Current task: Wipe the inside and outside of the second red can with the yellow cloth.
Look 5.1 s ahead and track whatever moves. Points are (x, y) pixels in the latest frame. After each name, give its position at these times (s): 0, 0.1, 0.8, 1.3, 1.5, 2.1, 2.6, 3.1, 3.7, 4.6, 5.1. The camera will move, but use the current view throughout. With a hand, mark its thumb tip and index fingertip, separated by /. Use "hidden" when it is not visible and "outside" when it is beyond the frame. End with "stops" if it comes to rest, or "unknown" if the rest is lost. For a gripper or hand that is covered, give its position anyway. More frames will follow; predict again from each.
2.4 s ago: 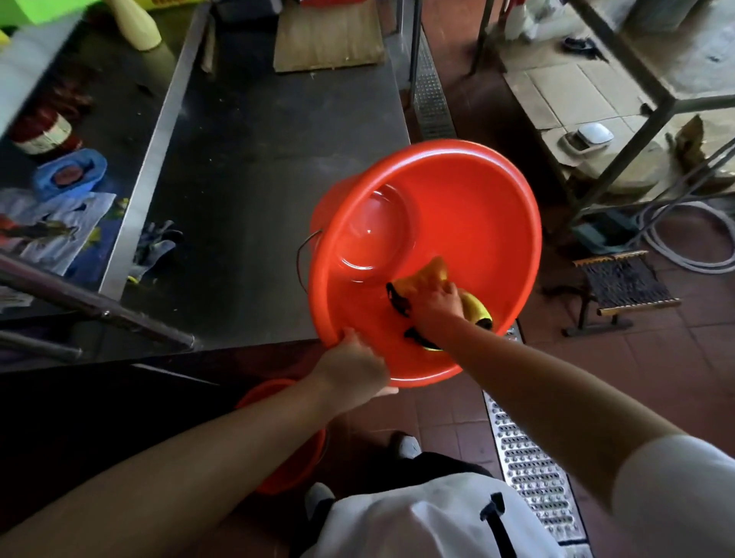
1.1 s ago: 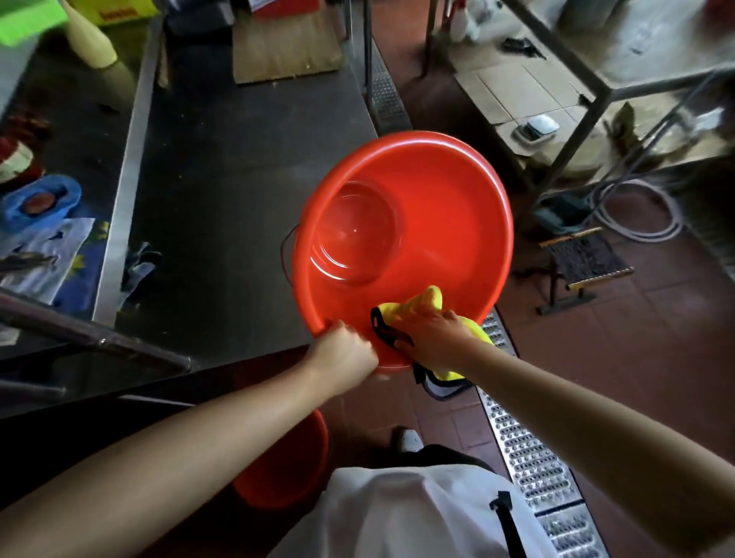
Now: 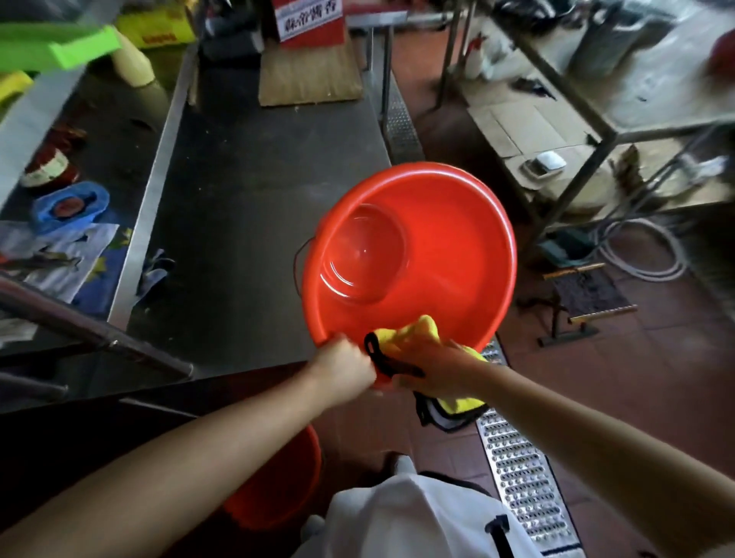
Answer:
red plastic bucket: (408, 272) (406, 275) (354, 270) (376, 281) (383, 277) (397, 292) (400, 290) (386, 288) (408, 280) (378, 293) (361, 292)
yellow cloth with black trim: (425, 364) (423, 366) (410, 342) (415, 349) (395, 359) (407, 318) (385, 319) (416, 374) (377, 317) (402, 370) (418, 352)
left hand: (358, 378)/(344, 370) (353, 370)/(344, 366) (344, 400)/(332, 348) (354, 414)/(322, 386) (353, 410)/(329, 391) (359, 415)/(333, 378) (349, 409)/(328, 378) (354, 417)/(326, 382) (339, 393)/(335, 375) (298, 404)/(295, 385) (331, 400)/(327, 348)
right hand: (396, 383)/(383, 341) (400, 406)/(385, 346) (414, 384)/(388, 354) (388, 357)/(376, 336) (358, 362)/(348, 339) (387, 319)/(379, 308) (362, 325)/(355, 312) (382, 377)/(377, 349) (352, 319)/(347, 308) (387, 424)/(373, 370) (422, 391)/(394, 362)

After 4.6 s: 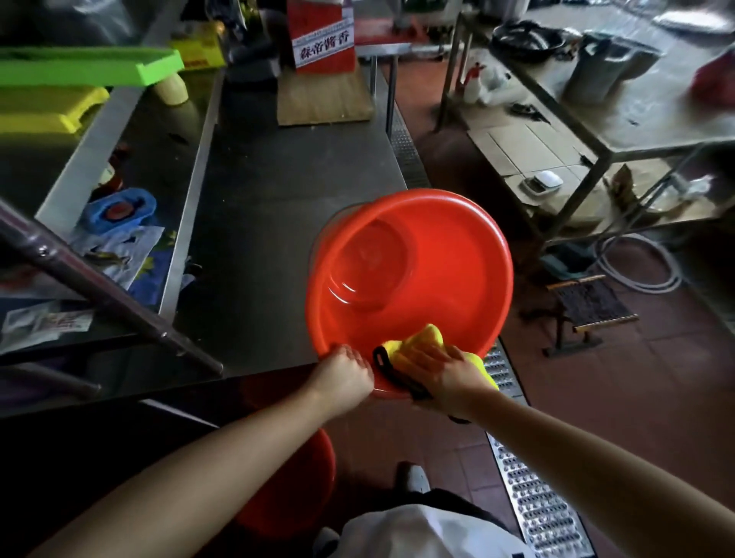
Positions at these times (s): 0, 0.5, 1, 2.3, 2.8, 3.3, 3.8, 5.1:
red plastic bucket: (409, 290) (392, 290) (395, 286) (407, 284) (406, 283) (413, 277) (414, 273) (390, 274)
yellow cloth with black trim: (432, 362) (446, 346) (426, 347) (390, 309) (431, 358) (417, 335) (393, 314) (435, 338)
left hand: (335, 394)/(332, 376) (367, 390)/(361, 342) (373, 400)/(347, 365) (363, 392)/(350, 359) (379, 391)/(360, 369) (386, 401)/(357, 379) (367, 379)/(356, 361) (381, 388)/(346, 353)
right hand: (420, 413)/(404, 363) (451, 382)/(424, 356) (402, 356)/(391, 333) (366, 310)/(369, 303) (398, 356)/(390, 335) (385, 332)/(380, 318) (370, 315)/(364, 312) (404, 370)/(394, 335)

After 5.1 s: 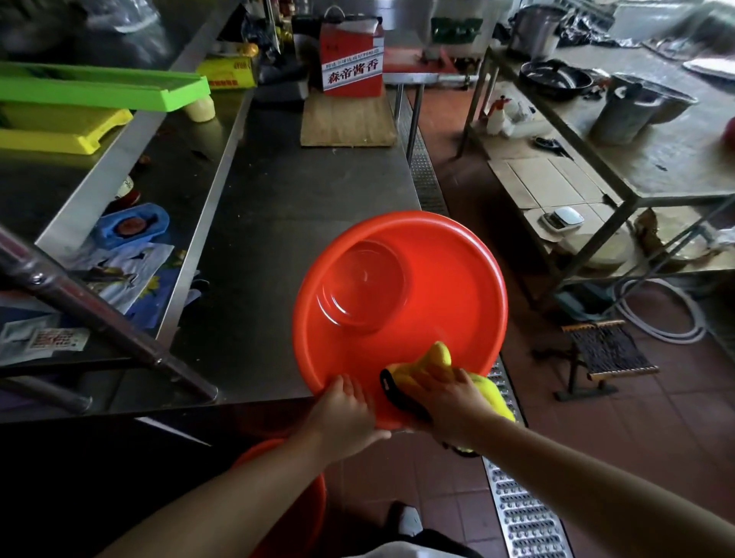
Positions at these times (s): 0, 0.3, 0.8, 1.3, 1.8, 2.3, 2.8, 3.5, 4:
red plastic bucket: (400, 315) (401, 319) (408, 322) (416, 328) (414, 331) (417, 322) (410, 304) (404, 317) (383, 317)
yellow cloth with black trim: (442, 389) (432, 379) (420, 371) (389, 353) (423, 408) (420, 394) (389, 347) (423, 406) (438, 387)
left hand: (380, 440)/(346, 396) (346, 442)/(337, 420) (345, 431)/(344, 417) (359, 416)/(357, 395) (360, 460)/(346, 426) (370, 456)/(349, 422) (386, 420)/(358, 410) (377, 437)/(352, 415) (362, 433)/(354, 380)
right hand: (406, 422)/(399, 379) (406, 378)/(394, 358) (388, 370)/(379, 351) (370, 349)/(364, 334) (396, 409)/(392, 379) (390, 388)/(385, 363) (367, 352)/(360, 337) (411, 447)/(388, 391) (436, 413)/(413, 391)

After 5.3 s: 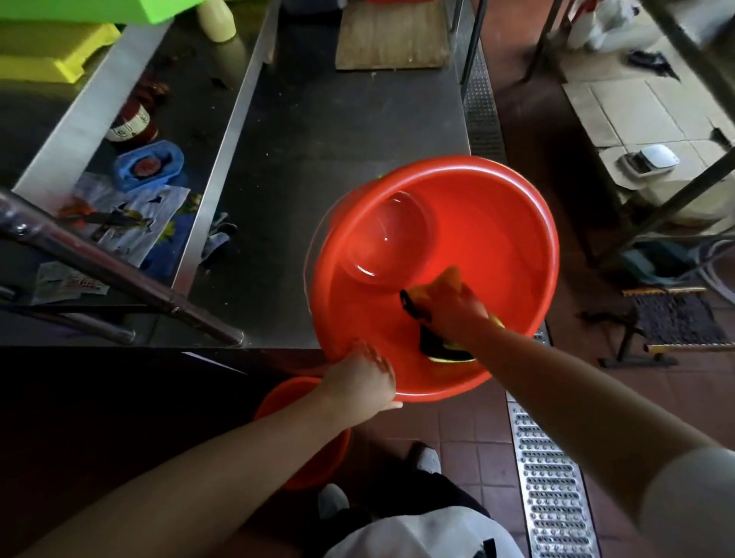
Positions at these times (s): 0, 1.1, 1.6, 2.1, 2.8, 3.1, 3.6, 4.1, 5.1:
red plastic bucket: (434, 276) (439, 289) (444, 285) (441, 276) (417, 288) (409, 275) (420, 283) (440, 286) (439, 291)
yellow cloth with black trim: (448, 315) (453, 393) (427, 335) (412, 324) (463, 365) (460, 356) (448, 363) (443, 350) (431, 347)
left hand: (397, 402)/(371, 360) (386, 407)/(368, 369) (372, 409)/(364, 373) (377, 393)/(366, 364) (336, 388)/(332, 352) (385, 413)/(376, 347) (383, 414)/(354, 384) (393, 423)/(366, 388) (365, 420)/(355, 384)
right hand: (423, 311)/(418, 301) (421, 387)/(417, 353) (396, 330)/(393, 307) (387, 320)/(380, 302) (459, 409)/(437, 367) (459, 403)/(434, 364) (416, 364)/(411, 339) (407, 348)/(405, 319) (400, 345)/(397, 320)

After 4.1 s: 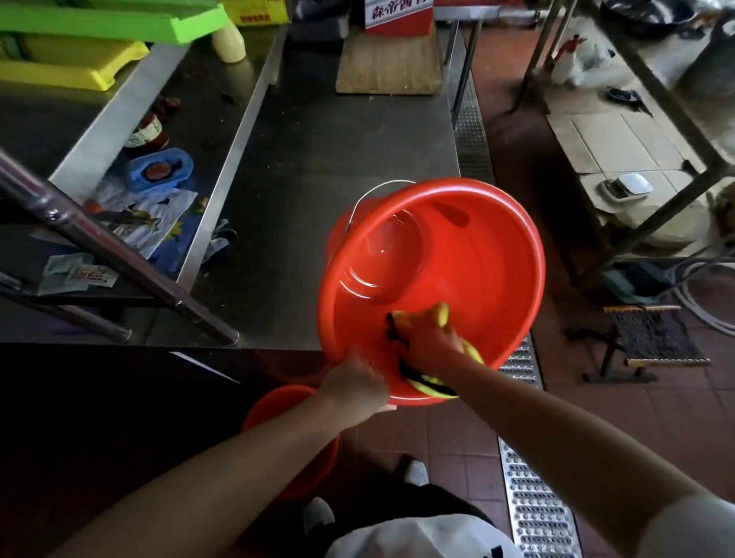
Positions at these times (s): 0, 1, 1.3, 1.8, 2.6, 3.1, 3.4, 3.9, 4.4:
red plastic bucket: (430, 288) (429, 292) (425, 292) (423, 288) (411, 285) (398, 287) (388, 281) (409, 293) (428, 290)
yellow cloth with black trim: (432, 350) (420, 347) (434, 399) (416, 349) (414, 364) (430, 361) (425, 356) (431, 356) (418, 330)
left hand: (383, 415)/(358, 382) (356, 412)/(347, 378) (372, 409)/(354, 366) (360, 416)/(344, 385) (353, 413)/(343, 378) (322, 382)/(316, 342) (363, 403)/(350, 349) (371, 419)/(340, 380) (380, 409)/(354, 365)
right hand: (398, 347)/(396, 321) (391, 344)/(389, 322) (403, 393)/(400, 361) (386, 342)/(389, 324) (379, 373)/(387, 342) (421, 393)/(397, 352) (427, 403)/(399, 357) (403, 352)/(395, 325) (388, 325)/(386, 303)

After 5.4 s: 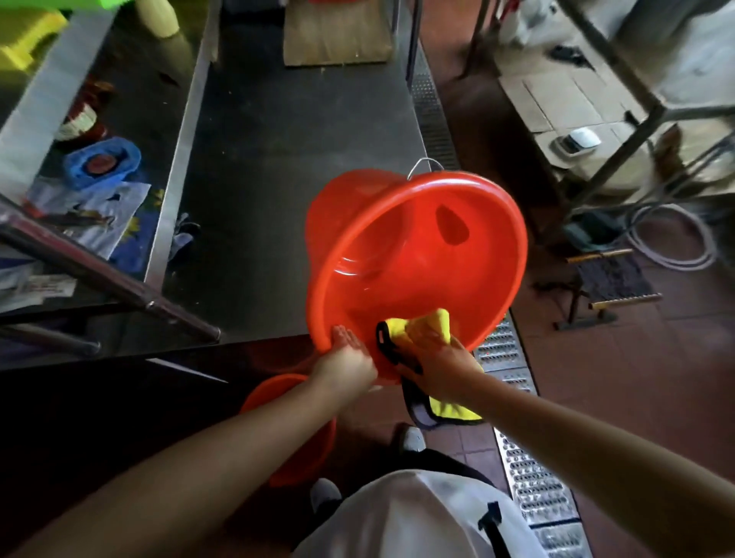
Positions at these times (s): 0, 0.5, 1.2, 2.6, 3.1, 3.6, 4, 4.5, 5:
red plastic bucket: (413, 272) (425, 268) (417, 257) (406, 267) (417, 267) (415, 265) (408, 269) (411, 269) (413, 260)
yellow cloth with black trim: (427, 364) (406, 321) (420, 345) (400, 341) (412, 300) (384, 297) (426, 360) (407, 332) (385, 302)
left hand: (376, 373)/(350, 330) (356, 390)/(338, 353) (372, 383)/(346, 357) (365, 390)/(342, 361) (357, 377)/(347, 349) (365, 363)/(344, 346) (369, 397)/(344, 362) (360, 405)/(340, 370) (364, 371)/(343, 343)
right hand: (399, 364)/(396, 332) (377, 318)/(377, 296) (390, 367)/(381, 324) (366, 342)/(364, 313) (387, 303)/(382, 280) (361, 294)/(358, 278) (395, 355)/(389, 331) (379, 325)/(377, 301) (361, 300)/(358, 288)

